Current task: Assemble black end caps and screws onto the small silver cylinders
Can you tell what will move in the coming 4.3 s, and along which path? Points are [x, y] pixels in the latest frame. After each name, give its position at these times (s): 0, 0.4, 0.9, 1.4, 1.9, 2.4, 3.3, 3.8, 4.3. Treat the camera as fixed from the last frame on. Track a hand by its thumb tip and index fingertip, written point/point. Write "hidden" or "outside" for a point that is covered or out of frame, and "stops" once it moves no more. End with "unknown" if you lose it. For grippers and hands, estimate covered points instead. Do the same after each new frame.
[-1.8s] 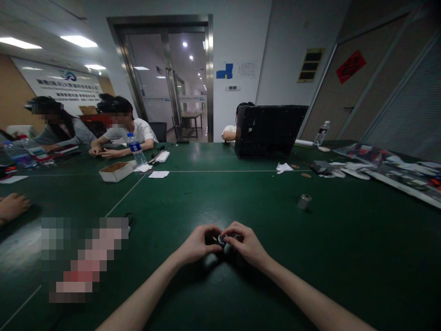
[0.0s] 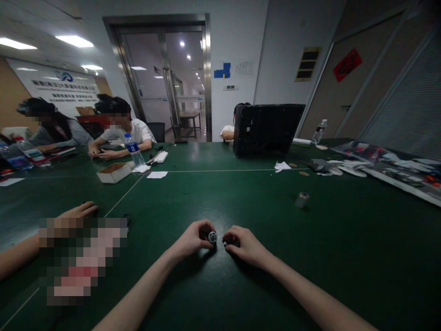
short silver cylinder: [212, 238] [215, 237] [226, 233] [327, 222] stops
left hand: [215, 249]/[215, 234] [218, 247]/[218, 234] [221, 244]/[218, 224] [213, 228]/[211, 225] [212, 229]/[211, 228] [212, 229]/[211, 227] [215, 234]/[215, 234] stops
right hand: [228, 248]/[223, 243] [225, 246]/[221, 235] [224, 240]/[225, 230] [324, 223]/[327, 219] [327, 226]/[332, 219] [283, 221]/[282, 212] [222, 236]/[223, 235] [226, 233]/[226, 231] [227, 234]/[226, 231]

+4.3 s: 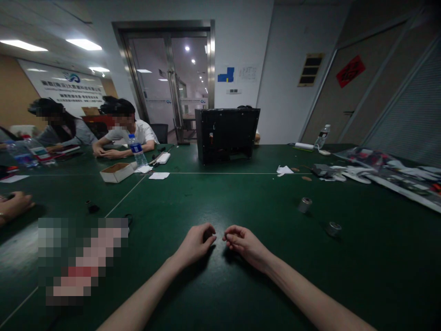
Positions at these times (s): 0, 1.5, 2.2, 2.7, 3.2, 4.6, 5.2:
tall silver cylinder: [305, 205] [305, 205] [305, 205] [305, 205] [305, 205] [237, 230] [227, 244]
small dark screw: [224, 239] [335, 220] [337, 221] hidden hidden hidden hidden
left hand: [218, 238]/[217, 237] [218, 238]/[217, 237] [217, 238]/[217, 238] [217, 239]/[217, 238] [217, 239]/[216, 239] [217, 240]/[217, 237] [218, 247]/[220, 240]
right hand: [228, 237]/[227, 234] [341, 223]/[339, 220] [342, 224]/[341, 220] [340, 224]/[338, 221] [335, 220]/[340, 216] [236, 234]/[238, 211] [226, 256]/[223, 229]

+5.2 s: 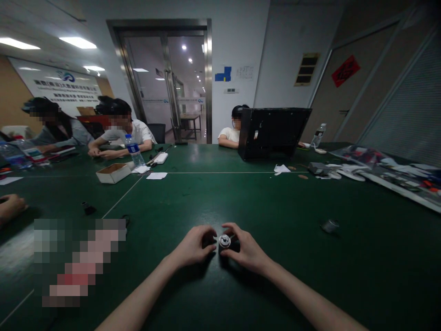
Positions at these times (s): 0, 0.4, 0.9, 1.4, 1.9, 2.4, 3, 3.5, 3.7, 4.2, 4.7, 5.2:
tall silver cylinder: [225, 244] [223, 244] [221, 243] [228, 236] [221, 239] [221, 240] [222, 240] [220, 240] [220, 239] [216, 235] [217, 240] [219, 241]
small dark screw: [225, 240] [224, 240] [221, 235] hidden hidden hidden hidden hidden hidden [215, 228] [218, 236] [219, 240]
left hand: [216, 247]/[218, 239] [220, 255]/[220, 242] [222, 254]/[222, 246] [220, 243]/[222, 236] [221, 249]/[222, 235] [220, 249]/[223, 235] [218, 249]/[220, 236] [216, 250]/[216, 239] [218, 250]/[217, 240] [219, 248]/[224, 239] [219, 250]/[220, 243] [214, 247]/[219, 240]
right hand: [224, 255]/[221, 228] [225, 257]/[223, 236] [223, 257]/[220, 236] [226, 245]/[230, 233] [223, 254]/[227, 239] [223, 255]/[227, 241] [221, 252]/[226, 239] [224, 250]/[226, 234] [224, 246]/[227, 228] [214, 243]/[215, 230] [217, 248]/[216, 235] [219, 250]/[219, 238]

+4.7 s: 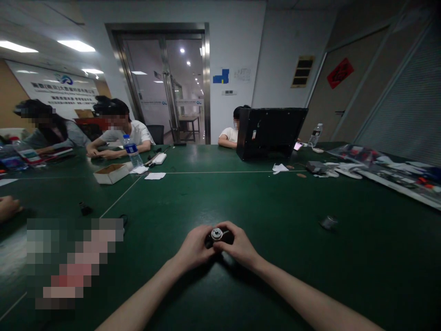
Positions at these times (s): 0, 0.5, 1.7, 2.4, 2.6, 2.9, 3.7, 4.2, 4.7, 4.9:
tall silver cylinder: [216, 236] [218, 237] [217, 232] [217, 228] [217, 226] [217, 228] [216, 230] [219, 236] stops
left hand: [218, 246]/[219, 240] [213, 243]/[218, 237] [214, 239]/[216, 229] [216, 236]/[213, 224] [216, 234]/[211, 224] [219, 238]/[213, 223] [221, 239]/[213, 228] [226, 249]/[220, 234] [226, 252]/[220, 236] [225, 248]/[221, 234]
right hand: [216, 245]/[215, 231] [218, 246]/[218, 234] [219, 241]/[223, 229] [222, 237]/[223, 225] [223, 235]/[222, 224] [223, 232]/[223, 225] [223, 242]/[219, 234] [222, 253]/[216, 241] stops

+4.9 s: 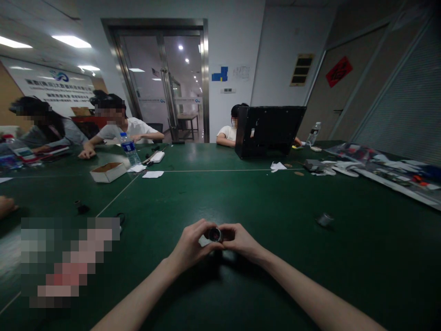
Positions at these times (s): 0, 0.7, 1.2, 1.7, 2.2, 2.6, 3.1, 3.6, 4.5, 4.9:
tall silver cylinder: [215, 235] [212, 229] [211, 226] [211, 225] [212, 225] [212, 225] [213, 230] [215, 236] [212, 238] [217, 240]
left hand: [221, 247]/[218, 233] [215, 232]/[212, 223] [210, 222]/[207, 220] [208, 219]/[206, 219] [209, 220]/[207, 219] [209, 220]/[207, 220] [213, 225]/[209, 222] [221, 248]/[217, 233] [212, 248]/[212, 238] [218, 252]/[214, 246]
right hand: [217, 250]/[212, 237] [218, 242]/[211, 235] [217, 242]/[210, 229] [218, 236]/[213, 225] [219, 234]/[216, 227] [220, 232]/[218, 226] [217, 245]/[215, 229] [214, 253]/[211, 239] [223, 242]/[224, 233] [222, 240]/[223, 231]

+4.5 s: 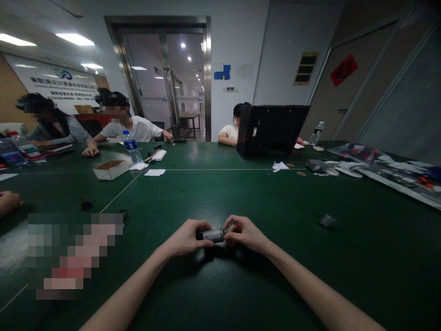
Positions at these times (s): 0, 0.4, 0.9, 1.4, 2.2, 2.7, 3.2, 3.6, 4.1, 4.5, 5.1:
tall silver cylinder: [213, 236] [218, 238] [220, 238] [220, 238] [218, 235] [217, 234] [219, 236] [222, 230] [284, 194] [296, 195] [303, 194]
left hand: [213, 246]/[213, 236] [219, 250]/[215, 243] [220, 248]/[223, 242] [221, 248]/[223, 242] [219, 244]/[221, 240] [219, 243]/[220, 239] [219, 247]/[220, 237] [221, 253]/[220, 234] stops
right hand: [224, 240]/[225, 231] [224, 238]/[225, 230] [221, 240]/[220, 231] [221, 234]/[220, 234] [228, 238]/[227, 238] [231, 245]/[226, 243] [223, 246]/[219, 231] [222, 233]/[221, 224] [280, 194]/[283, 190] [295, 195]/[300, 191] [300, 194]/[307, 190]

